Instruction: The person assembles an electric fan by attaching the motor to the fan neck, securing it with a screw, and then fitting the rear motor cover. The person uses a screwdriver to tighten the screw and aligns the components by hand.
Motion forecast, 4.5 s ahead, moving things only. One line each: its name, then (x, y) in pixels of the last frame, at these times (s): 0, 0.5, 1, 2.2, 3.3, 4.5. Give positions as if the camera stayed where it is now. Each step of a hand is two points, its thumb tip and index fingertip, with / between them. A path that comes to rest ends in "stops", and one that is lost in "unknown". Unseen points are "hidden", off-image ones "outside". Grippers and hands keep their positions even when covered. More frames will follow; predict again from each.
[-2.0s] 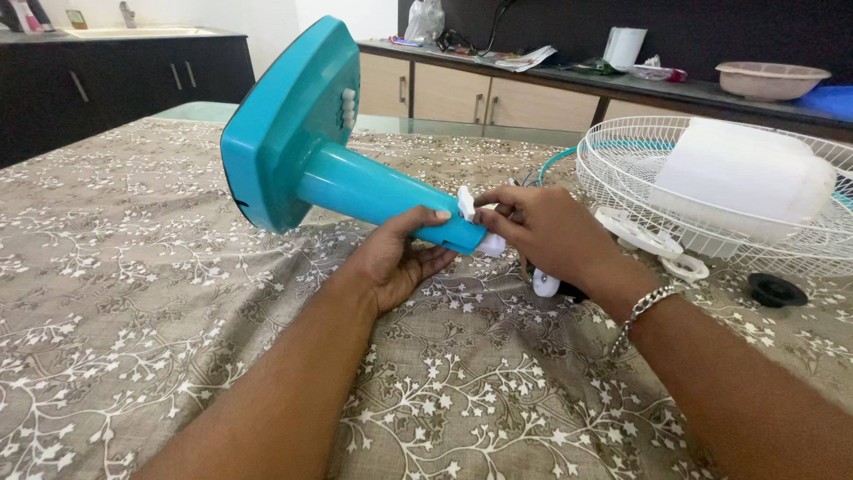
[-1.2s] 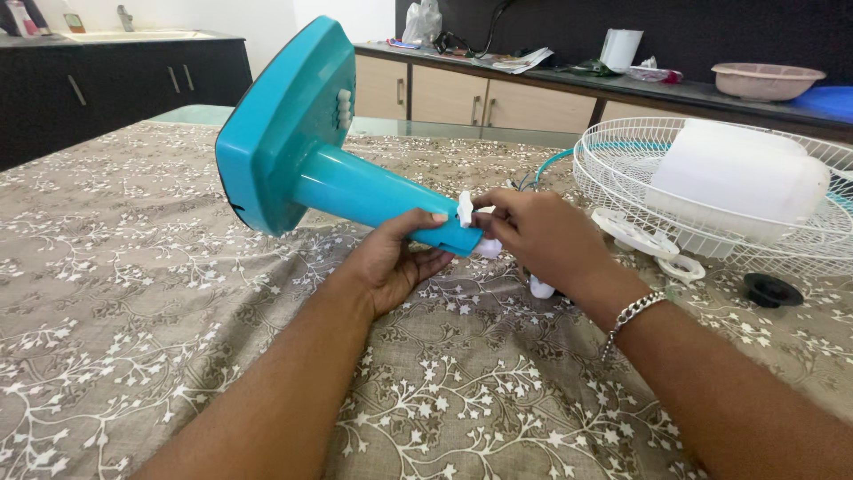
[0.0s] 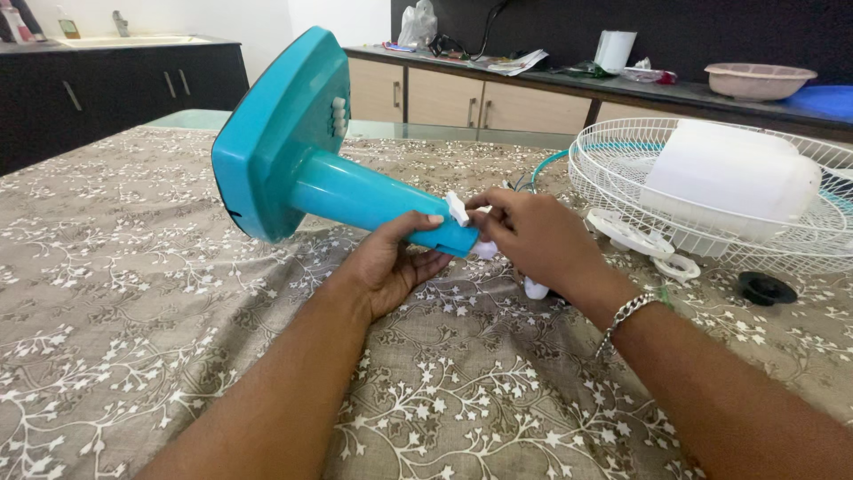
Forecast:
left hand: (433, 221)/(438, 220) (434, 220)/(440, 219) (433, 220)/(436, 221) (434, 219)/(441, 215) (442, 238)/(442, 219) (439, 238)/(444, 223)
right hand: (476, 220)/(472, 212) (480, 222)/(474, 211) (476, 222)/(473, 211) (454, 220)/(448, 190) (482, 220)/(458, 209) (462, 218)/(488, 204)

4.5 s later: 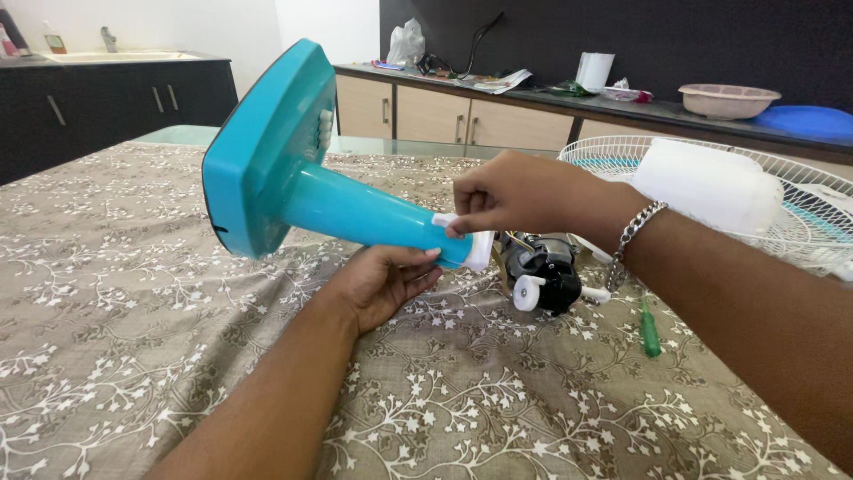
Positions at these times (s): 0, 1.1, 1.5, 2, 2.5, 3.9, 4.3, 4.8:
teal fan stand with base: (295, 184) (297, 186) (298, 182) (298, 183) (295, 186) (245, 205) (257, 197) (245, 213)
white wing knob screw: (444, 220) (459, 228) (452, 216) (457, 223) (453, 228) (428, 202) (423, 232) hidden
electric fan motor: (541, 269) (541, 269) (541, 269) (541, 269) (539, 263) (520, 199) (528, 230) (514, 250)
left hand: (429, 253)/(434, 238) (432, 252)/(437, 237) (433, 253)/(437, 240) (433, 254)/(439, 242) (432, 254)/(434, 239) (387, 179)/(395, 187) (396, 180)/(396, 209) (382, 194)/(386, 199)
right hand: (451, 234)/(476, 221) (464, 241)/(435, 228) (446, 238)/(451, 205) (454, 252)/(458, 216) (517, 178)/(542, 194) (563, 134)/(551, 141) (557, 167)/(547, 167) (530, 273)/(512, 255)

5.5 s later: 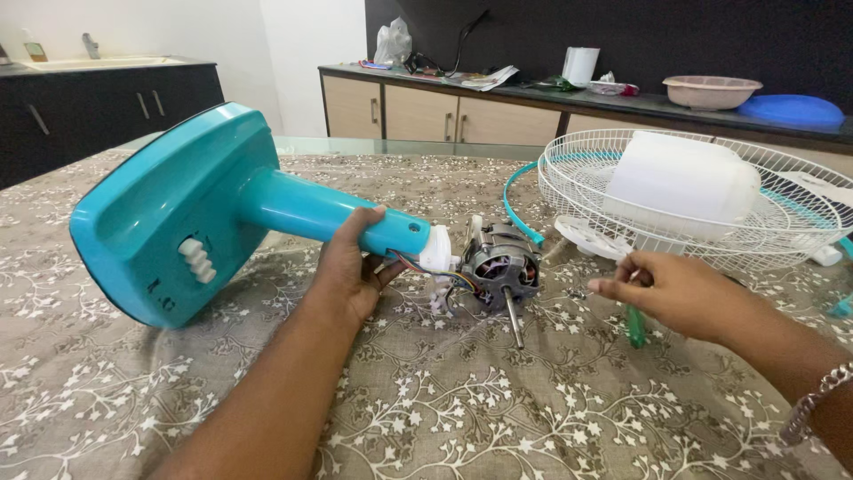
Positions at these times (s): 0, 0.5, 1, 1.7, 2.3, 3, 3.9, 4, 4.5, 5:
teal fan stand with base: (227, 211) (220, 219) stops
green screwdriver: (634, 324) (651, 324) (498, 166) (426, 180) (426, 184) (420, 183) (418, 187) (414, 182) stops
right hand: (589, 286)/(615, 289) (625, 309)/(618, 302) (484, 170)/(471, 155) (425, 194)/(420, 177) (428, 198)/(419, 184) (423, 186)/(418, 134) (432, 181)/(411, 133) (427, 180)/(410, 134) (410, 175)/(403, 127) (427, 175)/(415, 141)

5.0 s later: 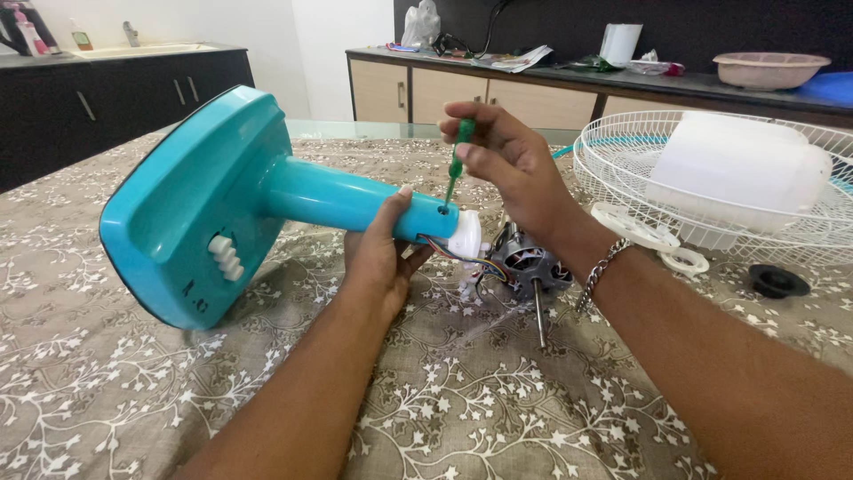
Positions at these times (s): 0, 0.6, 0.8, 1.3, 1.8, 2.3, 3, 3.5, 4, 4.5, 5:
right hand: (464, 154)/(453, 118) (460, 156)/(453, 114) (474, 154)/(465, 109) (456, 157)/(454, 102) (474, 148)/(462, 103) (468, 152)/(465, 96) (462, 156)/(453, 117) (453, 157)/(446, 112) (458, 156)/(451, 105) (463, 168)/(445, 135) (466, 160)/(455, 111)

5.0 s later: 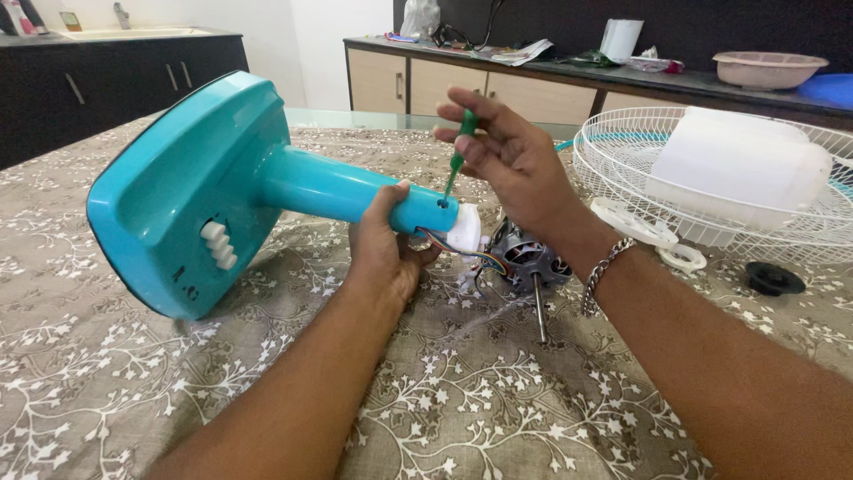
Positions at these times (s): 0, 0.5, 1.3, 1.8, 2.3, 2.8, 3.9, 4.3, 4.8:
right hand: (469, 153)/(459, 102) (450, 148)/(446, 98) (453, 157)/(442, 114) (461, 145)/(444, 95) (446, 153)/(451, 110) (451, 160)/(440, 100) (463, 146)/(459, 120) (452, 151)/(449, 100) (457, 148)/(446, 125)

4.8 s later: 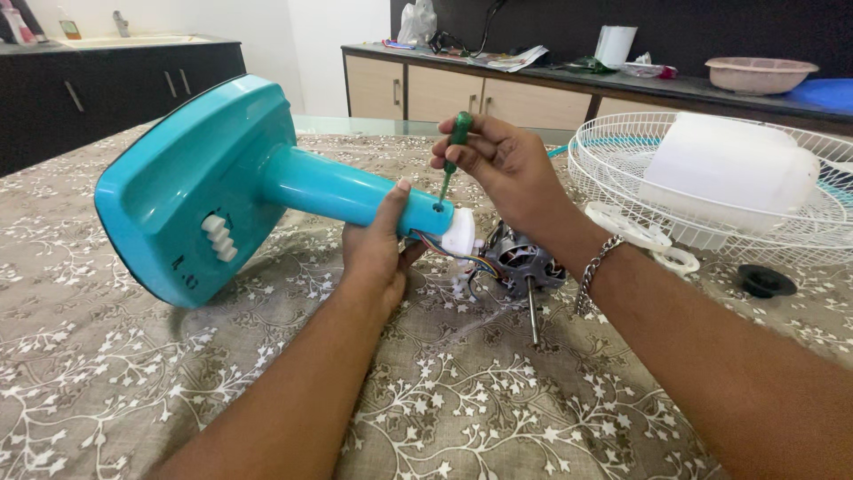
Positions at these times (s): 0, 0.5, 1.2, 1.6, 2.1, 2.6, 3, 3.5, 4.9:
right hand: (450, 153)/(438, 130) (449, 154)/(452, 128) (453, 154)/(447, 128) (460, 150)/(459, 125) (459, 154)/(446, 113) (458, 145)/(453, 121) (450, 149)/(435, 106) (455, 152)/(444, 130) (445, 154)/(440, 133)

